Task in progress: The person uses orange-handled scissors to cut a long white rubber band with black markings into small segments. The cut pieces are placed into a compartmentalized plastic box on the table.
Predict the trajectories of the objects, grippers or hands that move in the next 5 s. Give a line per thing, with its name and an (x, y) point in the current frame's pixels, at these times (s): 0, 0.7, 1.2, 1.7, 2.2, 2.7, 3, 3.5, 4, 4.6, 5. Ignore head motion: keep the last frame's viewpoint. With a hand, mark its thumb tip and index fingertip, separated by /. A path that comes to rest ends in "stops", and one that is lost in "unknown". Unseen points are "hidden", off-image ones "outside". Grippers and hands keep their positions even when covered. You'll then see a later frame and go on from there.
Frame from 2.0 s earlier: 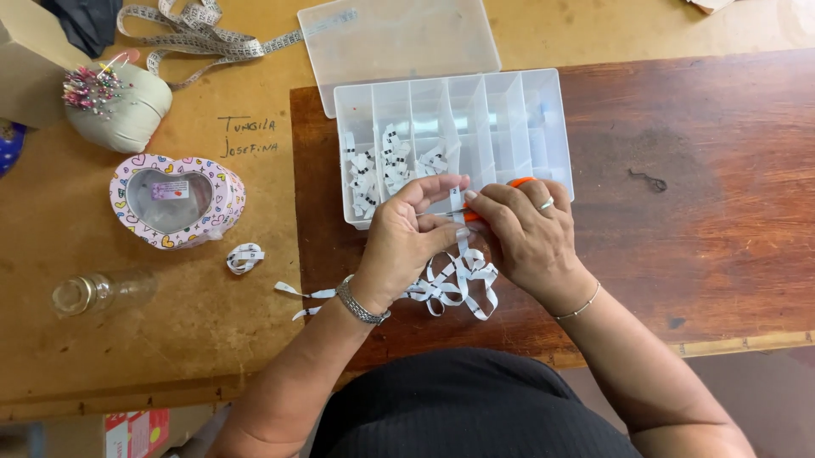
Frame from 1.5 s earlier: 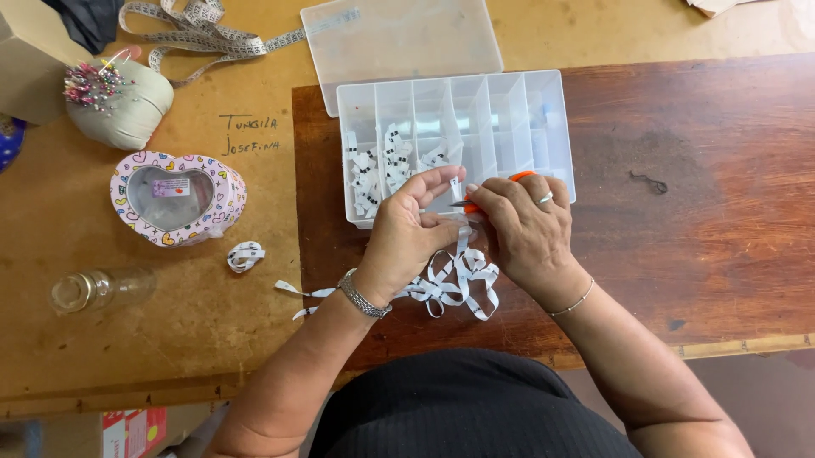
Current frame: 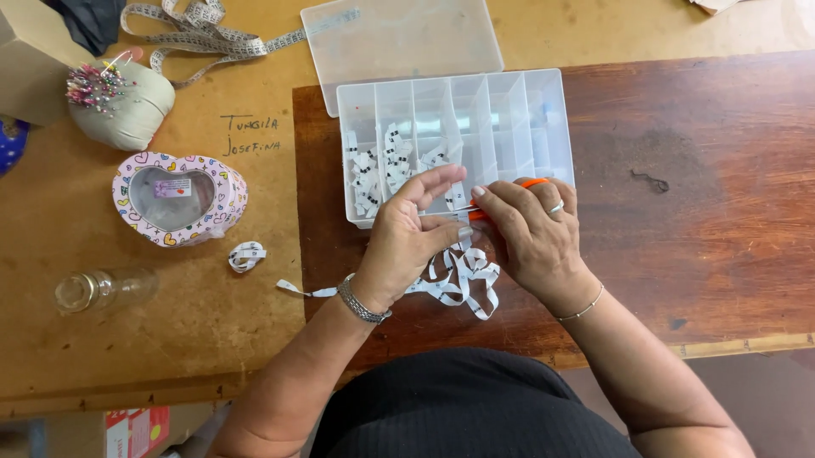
orange-handled scissors: (497, 201) (519, 192) (492, 201) (514, 191) (510, 202) (495, 204) (487, 199) (498, 221) (510, 190) (501, 200) (504, 193)
left hand: (470, 229)/(454, 166) (472, 225)/(472, 201) (471, 239)/(464, 185) (463, 232)/(443, 164) (477, 253)/(465, 219) (473, 237)/(461, 180) (471, 233)/(455, 172) (466, 235)/(447, 163) (471, 239)/(466, 191) (465, 229)/(453, 178) (465, 233)/(440, 159)
right hand: (471, 221)/(474, 185) (498, 203)/(509, 168) (471, 215)/(468, 180) (490, 196)/(504, 168) (476, 203)/(474, 207) (476, 221)/(478, 188) (458, 223)/(466, 185) (475, 222)/(468, 226) (489, 199)/(496, 163) (482, 212)/(483, 181) (484, 202)/(492, 173)

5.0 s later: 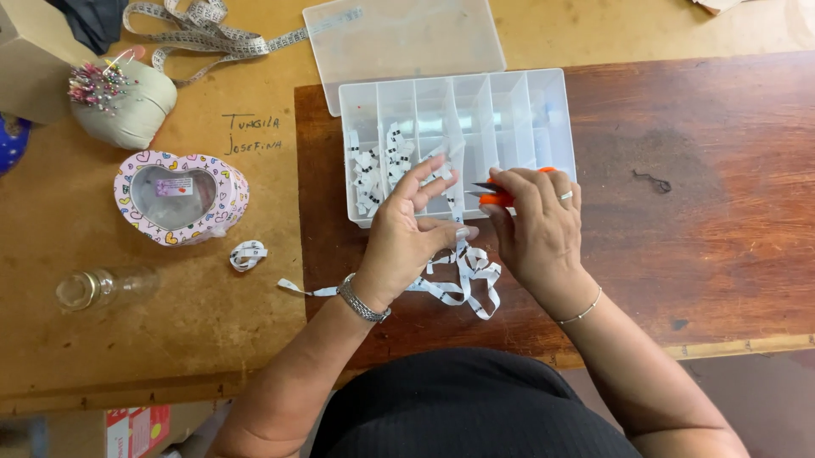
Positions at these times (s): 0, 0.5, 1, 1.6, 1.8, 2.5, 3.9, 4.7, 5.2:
orange-handled scissors: (507, 192) (512, 196) (495, 201) (506, 218) (506, 211) (496, 201) (520, 197) (490, 199) (503, 220)
left hand: (467, 232)/(443, 158) (477, 250)/(466, 218) (476, 241)/(471, 179) (476, 238)/(444, 149) (476, 246)/(457, 184) (480, 244)/(470, 186) (473, 236)/(467, 190) (473, 238)/(465, 175) (471, 235)/(445, 165)
right hand: (486, 201)/(495, 172) (464, 195)/(465, 195) (473, 219)/(471, 184) (480, 219)/(474, 216) (474, 210)/(470, 209) (472, 218)/(476, 182) (493, 212)/(505, 178) (468, 218)/(475, 188) (473, 224)/(476, 217)

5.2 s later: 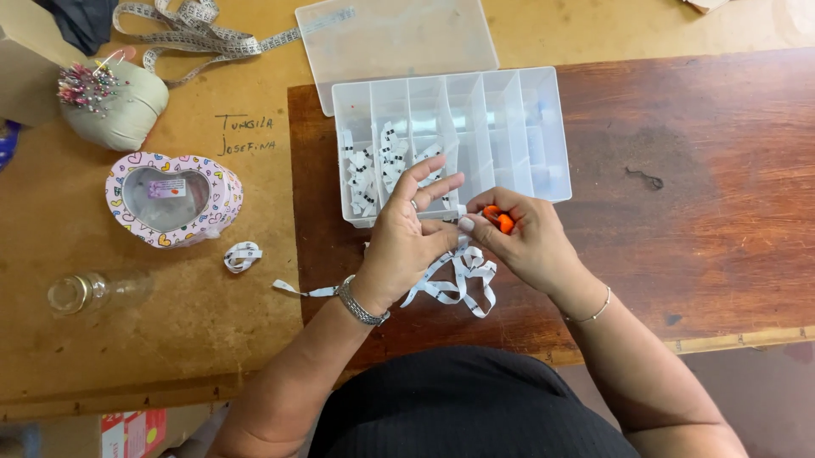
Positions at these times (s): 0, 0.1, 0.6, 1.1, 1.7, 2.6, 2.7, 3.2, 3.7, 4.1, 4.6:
orange-handled scissors: (498, 219) (505, 210) (505, 201) (509, 205) (498, 200) (483, 192) (494, 189) (498, 211) (509, 194) (496, 199) (496, 198)
left hand: (465, 235)/(440, 165) (468, 246)/(447, 200) (471, 245)/(466, 183) (465, 239)/(442, 158) (466, 245)/(441, 167) (465, 224)/(449, 166) (467, 224)/(446, 158) (471, 236)/(446, 175) (471, 241)/(463, 188) (462, 236)/(453, 183) (468, 235)/(449, 172)
right hand: (468, 223)/(471, 216) (474, 207)/(472, 215) (484, 215)/(491, 181) (472, 213)/(492, 184) (465, 193)/(462, 197) (461, 205)/(464, 181) (474, 199)/(479, 175) (473, 220)/(470, 223) (485, 208)/(494, 175) (472, 213)/(478, 179) (474, 209)/(479, 186)

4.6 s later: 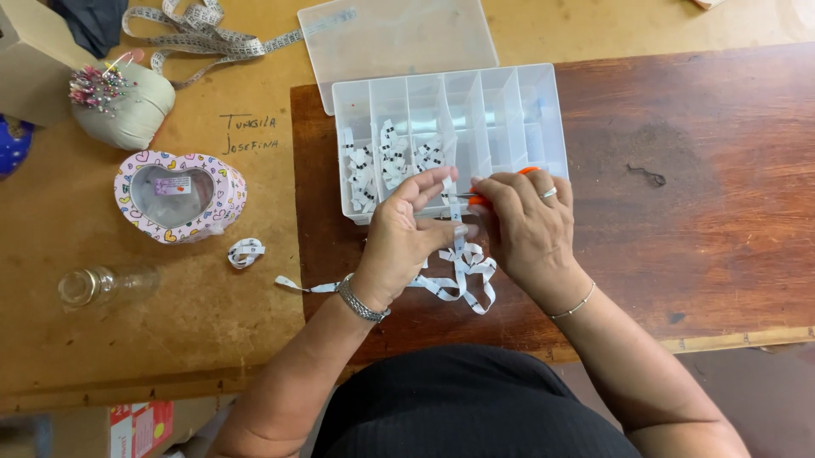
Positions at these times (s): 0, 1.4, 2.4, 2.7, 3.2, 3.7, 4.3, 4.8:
orange-handled scissors: (493, 192) (505, 186) (492, 184) (497, 185) (492, 181) (504, 191) (484, 191) (542, 214)
short white marked band: (457, 226) (454, 219) (458, 219) (449, 215) (451, 225) (463, 220) (456, 220) (438, 204)
left hand: (465, 229)/(447, 167) (465, 220)/(457, 164) (462, 229)/(451, 201) (456, 221)/(453, 170) (456, 219)/(437, 143) (461, 233)/(448, 185) (462, 228)/(454, 174) (442, 202)/(440, 169)
right hand: (471, 202)/(476, 180) (485, 197)/(485, 172) (461, 185)/(459, 185) (476, 199)/(481, 168) (471, 187)/(482, 161) (468, 186)/(466, 193) (466, 202)/(463, 178) (505, 215)/(530, 186)

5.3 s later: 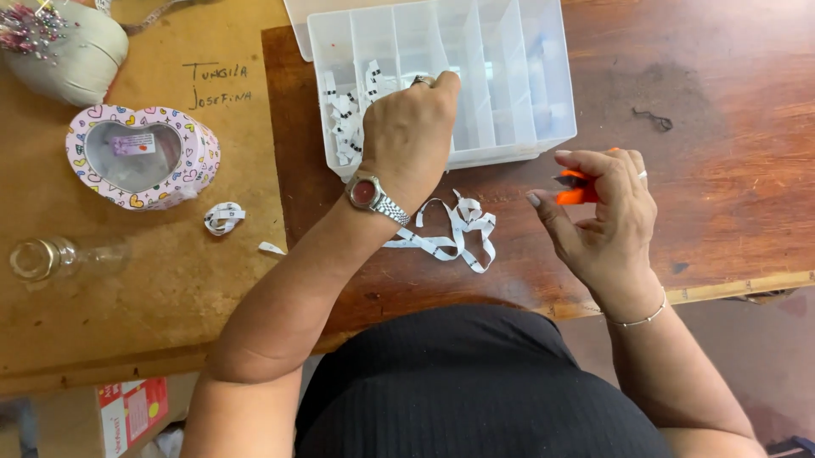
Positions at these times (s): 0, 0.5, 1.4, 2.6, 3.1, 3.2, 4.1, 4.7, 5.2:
orange-handled scissors: (581, 187) (565, 221) (475, 247) hidden (596, 110) (572, 115) (517, 209) (584, 202) (657, 220)
clear compartment box: (442, 84) (442, 84) (442, 84) (442, 84) (442, 84) (435, 86) (413, 92) stops
long white marked band: (224, 218) (224, 218) (224, 218) (240, 209) (297, 218) (339, 226) (462, 210) (486, 187) (318, 219)
crumpled white band bundle: hidden hidden (307, 275) hidden (615, 176) stops
left hand: (404, 120)/(436, 118) (404, 121)/(436, 134) (366, 227)/(362, 217) (241, 211)/(238, 194) (306, 205)/(298, 196) (351, 207)/(343, 197) (449, 192)/(440, 195) (332, 175)/(335, 178) outside
right hand: (531, 188)/(563, 164) (533, 202)/(540, 200) (446, 251)/(440, 225) unknown

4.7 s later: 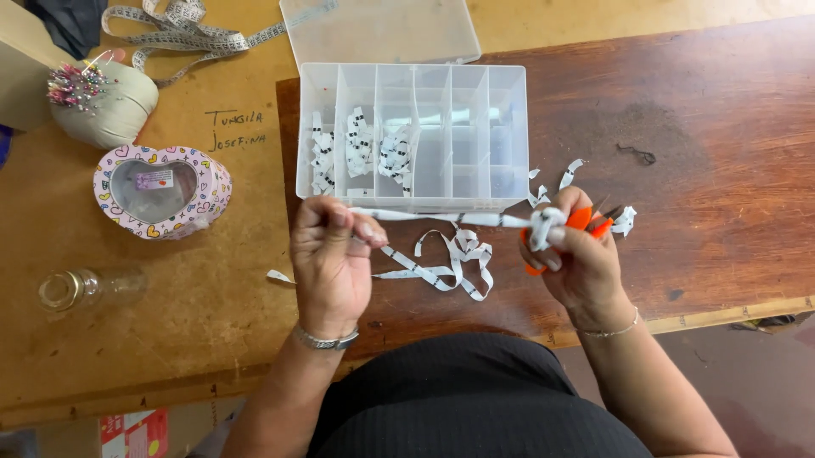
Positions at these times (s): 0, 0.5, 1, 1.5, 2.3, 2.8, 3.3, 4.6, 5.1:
orange-handled scissors: (570, 233) (644, 249) (619, 269) (560, 283) (563, 201) (567, 196) (551, 190) (548, 178) (555, 178)
long white marked band: (478, 220) (325, 250) (300, 319) (497, 281) (512, 292) (500, 283) (501, 283) (494, 283) (493, 280)
left hand: (338, 211)/(341, 213) outside/(27, 271) outside (507, 302)/(479, 258) (511, 253)/(522, 240) (520, 214)/(533, 181) (529, 218)/(529, 153) (526, 218)/(527, 161) (525, 219)/(516, 144)
right hand: (547, 235)/(560, 220) (596, 255)/(605, 251) (594, 292)/(578, 249) (506, 302)/(500, 269) (540, 205)/(552, 160) (538, 204)/(558, 174) (523, 202)/(539, 172) (526, 187)/(532, 161) (527, 170)/(526, 181)

